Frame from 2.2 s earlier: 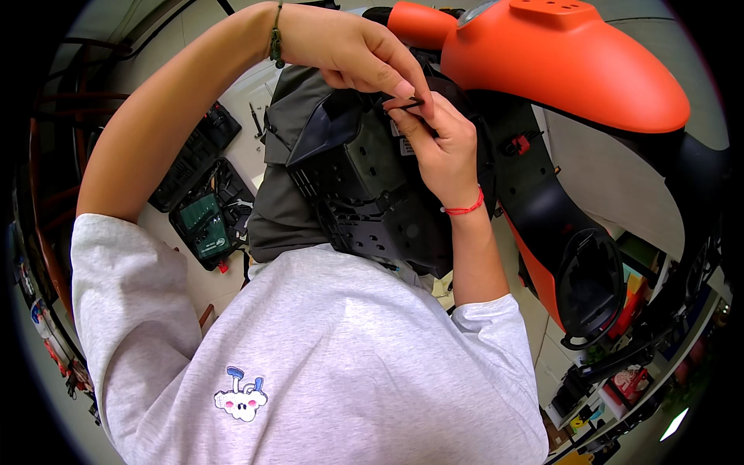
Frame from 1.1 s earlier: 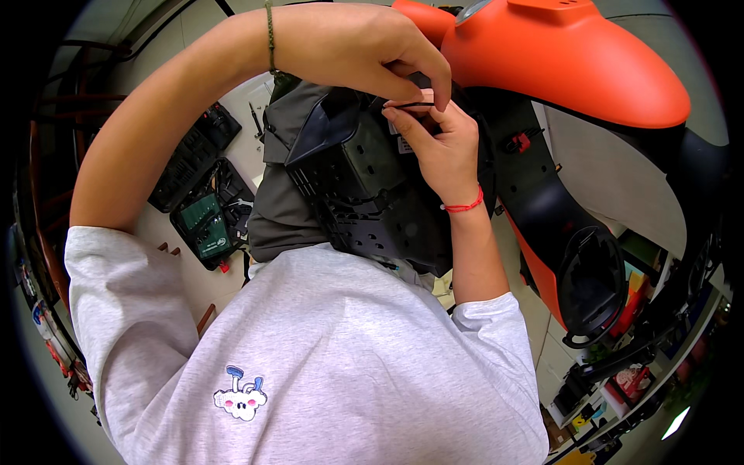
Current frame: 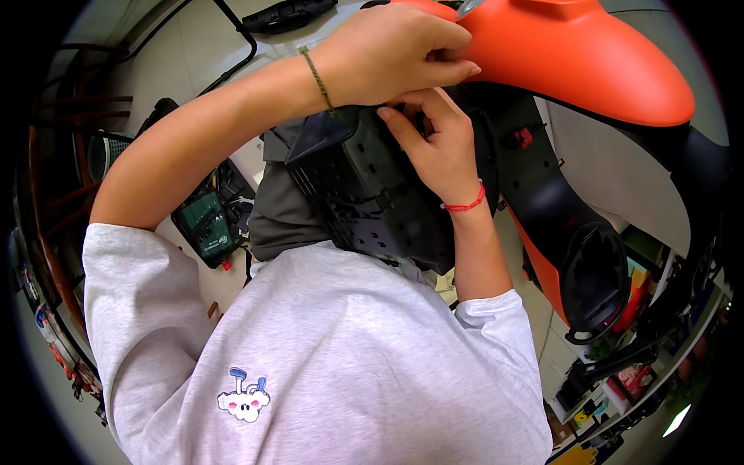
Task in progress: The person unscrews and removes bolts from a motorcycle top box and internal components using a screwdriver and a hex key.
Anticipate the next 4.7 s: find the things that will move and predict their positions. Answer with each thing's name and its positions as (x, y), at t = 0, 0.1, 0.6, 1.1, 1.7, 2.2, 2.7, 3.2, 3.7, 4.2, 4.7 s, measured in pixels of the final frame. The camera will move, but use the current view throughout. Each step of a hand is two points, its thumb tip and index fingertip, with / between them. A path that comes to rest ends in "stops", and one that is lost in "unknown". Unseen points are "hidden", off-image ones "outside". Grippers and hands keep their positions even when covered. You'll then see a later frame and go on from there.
black L-shaped hex key: hidden hidden hidden hidden (408, 101) (410, 100) (413, 99) (413, 98) (413, 99) (413, 101) (434, 111)
left hand: (469, 74)/(441, 70) (483, 80)/(445, 68) (433, 108)/(416, 85) (426, 94)/(410, 80) (429, 104)/(425, 105) (442, 101)/(410, 84) (425, 100)/(431, 97) (438, 102)/(412, 83) (440, 103)/(406, 89) (427, 99)/(416, 104) (433, 101)/(418, 95)

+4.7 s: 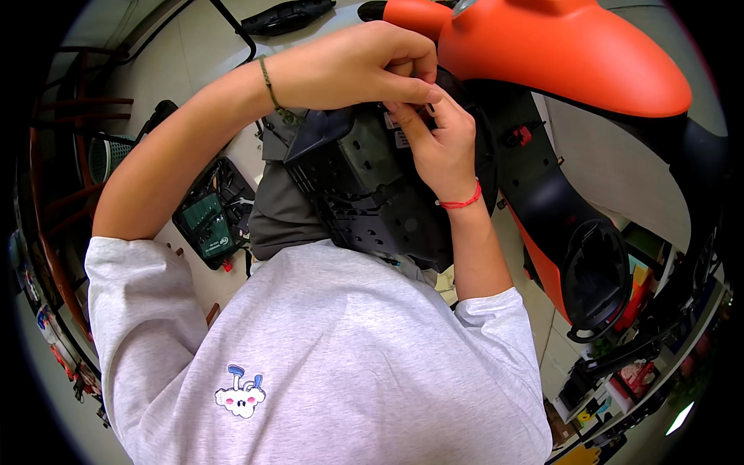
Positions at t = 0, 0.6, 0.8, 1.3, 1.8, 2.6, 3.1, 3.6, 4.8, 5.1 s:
black L-shaped hex key: (428, 107) (416, 102) (412, 100) (401, 96) (412, 94) hidden hidden hidden (402, 92) (411, 83)
left hand: (426, 96)/(411, 91) (413, 88)/(392, 75) (424, 84)/(406, 79) (418, 94)/(396, 81) (432, 76)/(428, 82) (437, 85)/(420, 71) (418, 91)/(413, 81) (437, 95)/(422, 85) (434, 85)/(433, 89) (420, 94)/(396, 83)

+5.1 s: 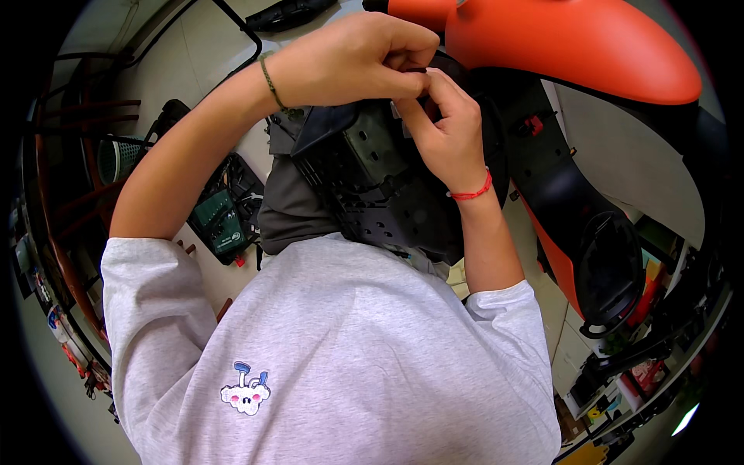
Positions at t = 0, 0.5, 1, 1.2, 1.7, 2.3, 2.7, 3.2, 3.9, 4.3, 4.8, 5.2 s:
black L-shaped hex key: (416, 72) (431, 84) (427, 86) (427, 84) (436, 86) (433, 73) (433, 74) (427, 74) (422, 69) (423, 74) (420, 76) (417, 78)
small metal bolt: hidden hidden hidden hidden (385, 84) (349, 59) (329, 68) (329, 77) hidden hidden hidden hidden
left hand: (425, 83)/(400, 72) (428, 88)/(430, 80) (398, 51)/(392, 48) (382, 80)/(380, 73) (390, 91)/(387, 75) (354, 28)/(373, 34) (339, 39)/(364, 47) (340, 35)/(371, 43) (448, 82)/(421, 65) (448, 91)/(423, 69) (453, 65)/(434, 64) (430, 75)/(441, 69)
right hand: (399, 97)/(403, 88) (400, 95)/(399, 86) (395, 95)/(393, 88) (398, 93)/(394, 89) (406, 90)/(402, 83) (423, 82)/(433, 55) (420, 81)/(428, 56) (414, 82)/(424, 62) (413, 83)/(418, 79) (409, 89)/(418, 78) stops

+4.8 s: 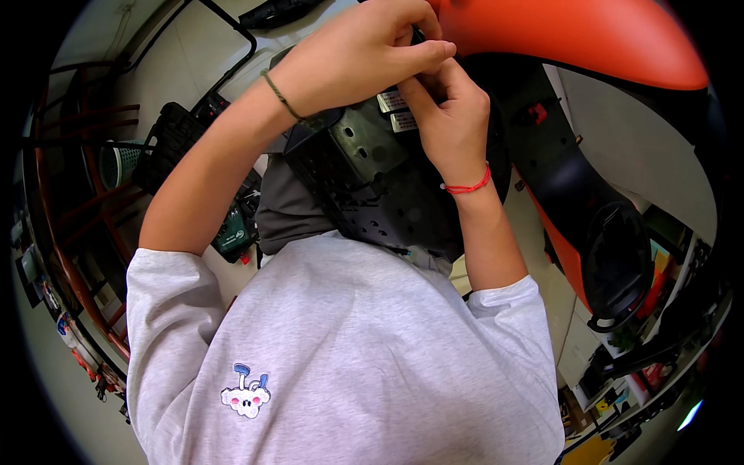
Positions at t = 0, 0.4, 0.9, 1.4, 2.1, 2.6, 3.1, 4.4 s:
left hand: (442, 51)/(423, 51) (416, 63)/(429, 56) (421, 69)/(409, 45) (418, 50)/(415, 32) (433, 84)/(422, 71) (429, 56)/(411, 50) (422, 66)/(427, 61) (413, 71)/(414, 57)
right hand: (398, 75)/(409, 69) (395, 78)/(404, 70) (402, 78)/(406, 69) (402, 78)/(407, 68) (400, 81)/(408, 73) (402, 81)/(411, 74) (393, 79)/(402, 69) (414, 77)/(423, 52)

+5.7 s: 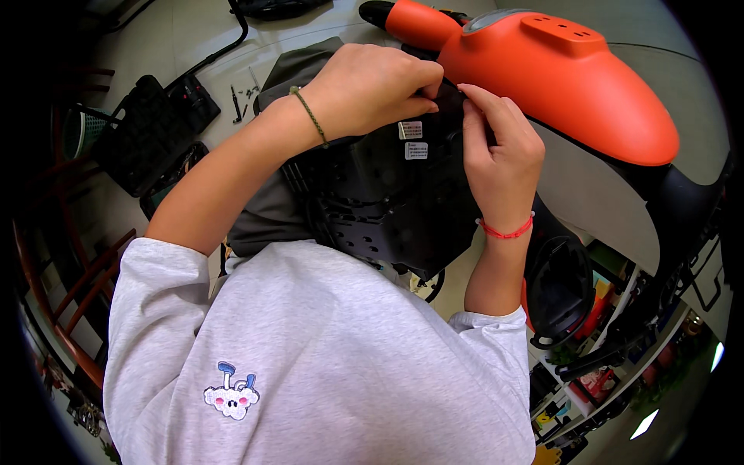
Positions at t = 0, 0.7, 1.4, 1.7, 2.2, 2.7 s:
right hand: (467, 106)/(470, 96) (463, 106)/(455, 91) (456, 115)/(470, 101) (463, 116)/(458, 106) (466, 105)/(471, 101) (456, 97)/(462, 94)

